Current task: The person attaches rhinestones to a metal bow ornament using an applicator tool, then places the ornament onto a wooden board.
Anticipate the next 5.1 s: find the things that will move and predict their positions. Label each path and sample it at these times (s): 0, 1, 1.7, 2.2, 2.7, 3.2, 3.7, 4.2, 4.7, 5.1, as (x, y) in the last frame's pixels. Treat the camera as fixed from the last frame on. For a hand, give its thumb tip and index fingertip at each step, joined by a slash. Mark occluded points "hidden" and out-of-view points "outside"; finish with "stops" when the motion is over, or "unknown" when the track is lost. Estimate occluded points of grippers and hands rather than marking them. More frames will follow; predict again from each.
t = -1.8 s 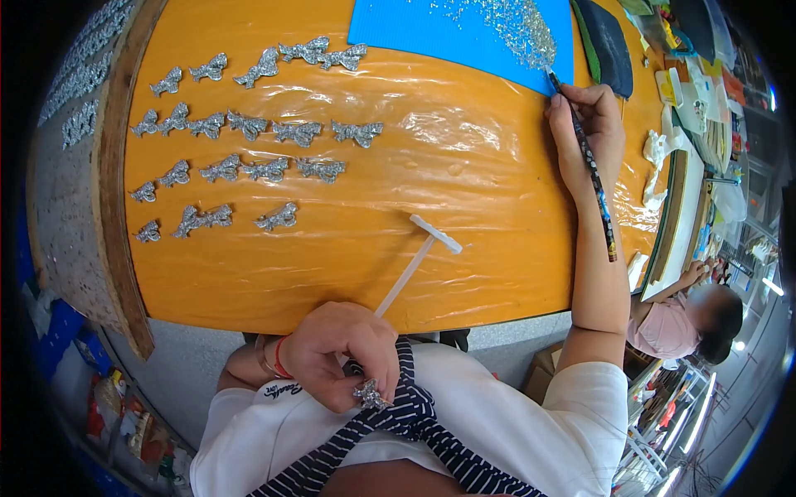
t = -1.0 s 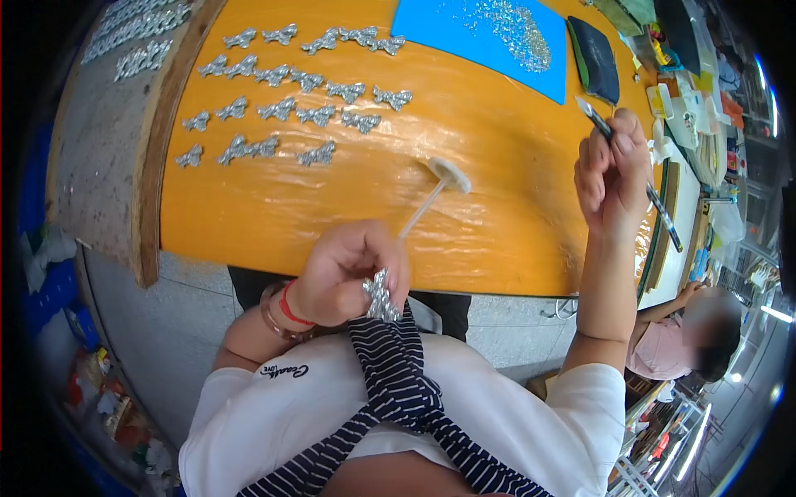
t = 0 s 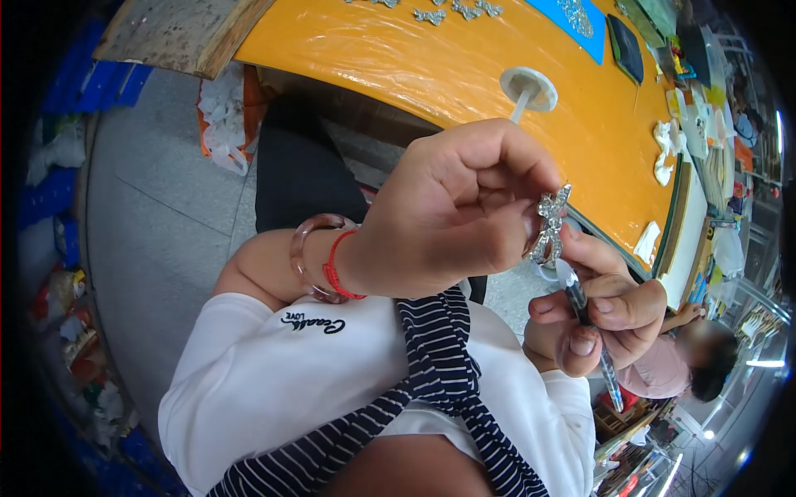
silver metal bow ornament: (550, 225) (548, 227) (548, 209) (552, 198) (534, 140) (523, 112) (516, 108) (518, 112) (519, 99) (562, 105)
black patterned applicator pencil: (593, 333) (568, 336) (577, 317) (586, 304) (633, 132) (618, 100) (615, 98) (613, 97) (643, 93) (644, 130)
white plastic plunger with disc end: (521, 106) (509, 111) (518, 99) (523, 93) (533, 61) (520, 58) (517, 60) (517, 61) (521, 47) (533, 35)
left hand: (508, 214)/(531, 195) (512, 220)/(531, 198) (516, 205)/(534, 183) (512, 193)/(537, 169) (519, 144)/(534, 112) (512, 116)/(527, 96) (509, 114)/(525, 95) (508, 117)/(523, 99) (508, 104)/(521, 86) (525, 101)/(546, 83)
right hand: (560, 329)/(603, 300) (536, 317)/(584, 303) (548, 299)/(588, 288) (552, 281)/(585, 275) (614, 86)/(620, 83) (594, 61)/(598, 63) (591, 60)/(596, 62) (590, 59)/(595, 62) (624, 63)/(621, 62) (659, 128)/(646, 122)

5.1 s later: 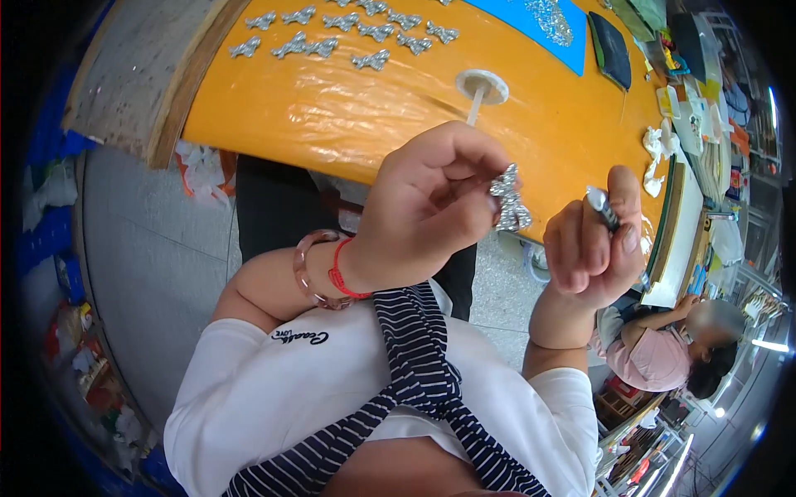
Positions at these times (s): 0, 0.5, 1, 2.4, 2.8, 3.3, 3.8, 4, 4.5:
silver metal bow ornament: (509, 199) (499, 297) (465, 247) (460, 180) (490, 160) (493, 222) (494, 250) (497, 248) (490, 222)
black patterned applicator pencil: (612, 222) (546, 379) (613, 122) (634, 117) (589, 223) (526, 324) (512, 348) (516, 349) (527, 342)
white plastic plunger with disc end: (476, 103) (446, 183) (446, 136) (470, 101) (469, 83) (443, 123) (434, 142) (441, 143) (456, 122)
left hand: (465, 196)/(489, 174) (460, 288)/(481, 269) (447, 237)/(454, 225) (453, 185)/(466, 164) (468, 153)/(472, 135) (465, 219)/(472, 198) (460, 246)/(469, 226) (460, 247)/(469, 228) unknown
right hand: (631, 225)/(618, 206) (541, 392)/(568, 347) (587, 76)/(593, 76) (613, 79)/(618, 76) (570, 234)/(589, 198) (490, 317)/(527, 301) (469, 331)/(515, 328) (476, 333)/(518, 328) (488, 327)/(525, 318)

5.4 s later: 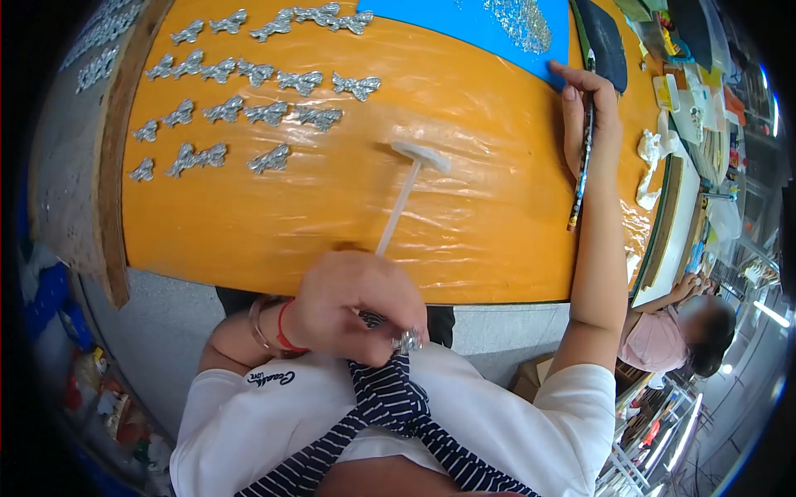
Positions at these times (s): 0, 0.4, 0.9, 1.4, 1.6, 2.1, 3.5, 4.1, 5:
silver metal bow ornament: (407, 342) (396, 347) (390, 352) (387, 351) (387, 351) (386, 352) hidden (381, 354) (382, 354)
black patterned applicator pencil: (587, 139) (592, 149) (591, 161) (588, 147) (583, 142) (600, 161) (609, 167) (576, 152) (569, 137)
left hand: (395, 335)/(413, 328) (392, 354)/(401, 330) (380, 365)/(394, 336) (373, 367)/(392, 337) (370, 370)/(394, 341) (381, 363)/(393, 338) unknown
right hand: (568, 87)/(566, 76) (568, 106)/(576, 98) (547, 120)/(566, 109) (548, 111)/(569, 107) (550, 104)/(568, 106) (568, 141)/(571, 131) (597, 123)/(596, 120) (575, 108)/(573, 100) (572, 91)/(577, 86)

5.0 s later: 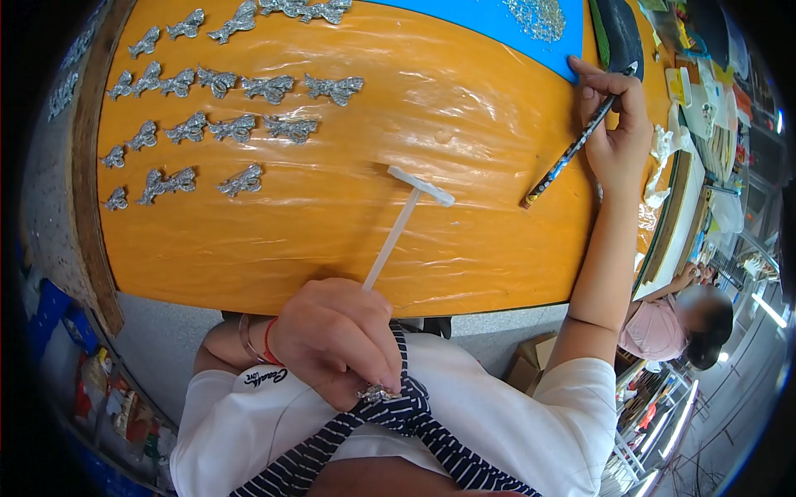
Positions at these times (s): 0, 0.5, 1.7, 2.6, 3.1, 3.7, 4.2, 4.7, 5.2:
silver metal bow ornament: (377, 395) (376, 395) (394, 388) (372, 393) (378, 384) (383, 366) (386, 370) (368, 375) (380, 376)
black patterned applicator pencil: (582, 138) (636, 152) (637, 136) (598, 150) (644, 201) (608, 387) (543, 324) (575, 314) (591, 357)
white plastic plunger with disc end: (394, 237) (394, 236) (413, 233) (394, 238) (396, 240) (414, 299) (423, 326) (429, 324) (447, 331)
left hand: (371, 407)/(384, 382) (370, 407)/(383, 381) (383, 401)/(402, 376) (378, 392)/(378, 383) (384, 383)/(386, 377) (378, 356)/(380, 361) (379, 368)/(382, 362) (370, 368)/(368, 371) (378, 387)/(373, 363)
right hand: (587, 87)/(594, 82) (604, 93)/(590, 72) (613, 68)/(601, 60) (578, 76)/(578, 68) (603, 178)/(617, 161) (601, 356)/(611, 365) (548, 286)/(558, 276) (602, 278)/(618, 285) (616, 343)/(615, 351)

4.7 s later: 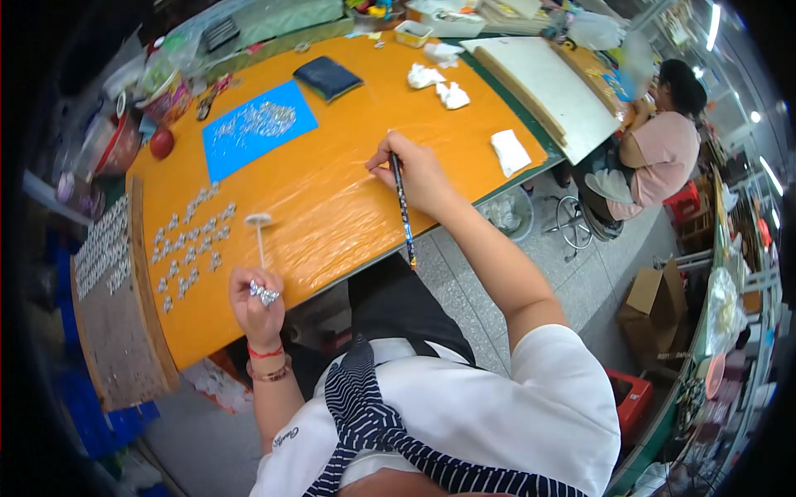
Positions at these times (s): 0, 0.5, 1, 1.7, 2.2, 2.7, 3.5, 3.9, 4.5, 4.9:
silver metal bow ornament: (262, 293) (265, 289) (256, 287) (247, 292) (241, 286) (243, 283) (253, 295) (246, 291) (252, 290) (260, 269)
black patterned applicator pencil: (402, 201) (573, 230) (709, 286) (673, 433) (629, 444) (422, 234) (327, 128) (329, 134) (319, 113) (302, 186)
white plastic plunger with disc end: (260, 244) (269, 242) (277, 245) (275, 249) (267, 254) (248, 262) (268, 239) (266, 238) (256, 237) (245, 237)
left hand: (260, 287)/(256, 286) (257, 286)/(256, 280) (250, 292)/(252, 280) (239, 295)/(245, 281) (240, 291)/(243, 276) (233, 282)/(236, 274) (262, 295)/(253, 284) (253, 292)/(247, 283) (258, 286)/(251, 282) (251, 267)/(255, 262)
right hand: (379, 168)/(387, 158) (575, 197)/(585, 203) (724, 321)/(715, 286) (701, 343)/(699, 344) (652, 410)/(632, 457) (378, 202)/(360, 188) (297, 130)/(302, 123) (301, 133)/(304, 127) (294, 120)/(297, 119) (293, 177)/(297, 177)

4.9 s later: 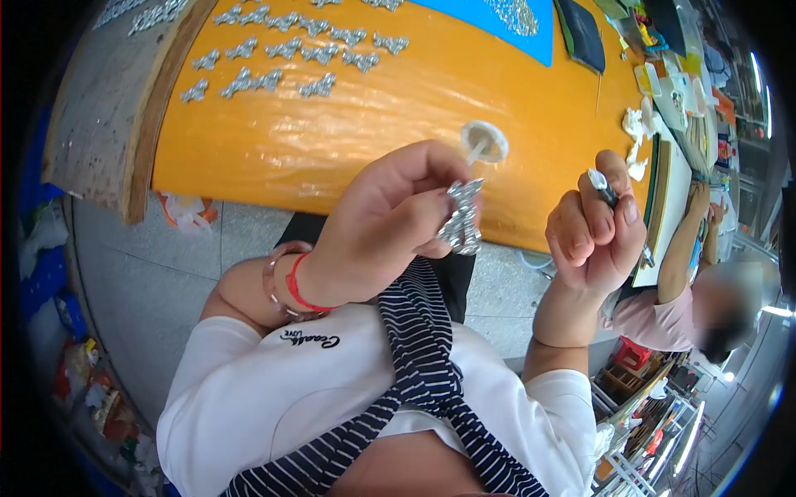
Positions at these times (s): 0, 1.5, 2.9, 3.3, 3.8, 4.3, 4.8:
silver metal bow ornament: (461, 217) (494, 359) (485, 347) (485, 322) (453, 211) (453, 235) (449, 224)
black patterned applicator pencil: (621, 214) (493, 436) (491, 425) (506, 406) (587, 129) (573, 100) (607, 137)
white plastic plunger with disc end: (478, 150) (438, 258) (431, 242) (421, 203) (412, 112) (425, 127) (423, 116)
left hand: (447, 197)/(459, 196) (460, 349)/(474, 331) (462, 349)/(462, 321) (457, 322)/(458, 295) (438, 213)/(438, 193) (445, 239)/(453, 214) (434, 226)/(442, 205)
right hand: (631, 200)/(616, 188) (476, 407)/(504, 413) (461, 394)/(501, 399) (473, 378)/(511, 375) (555, 79)/(562, 78) (537, 56)/(546, 59) (572, 99)/(578, 97)

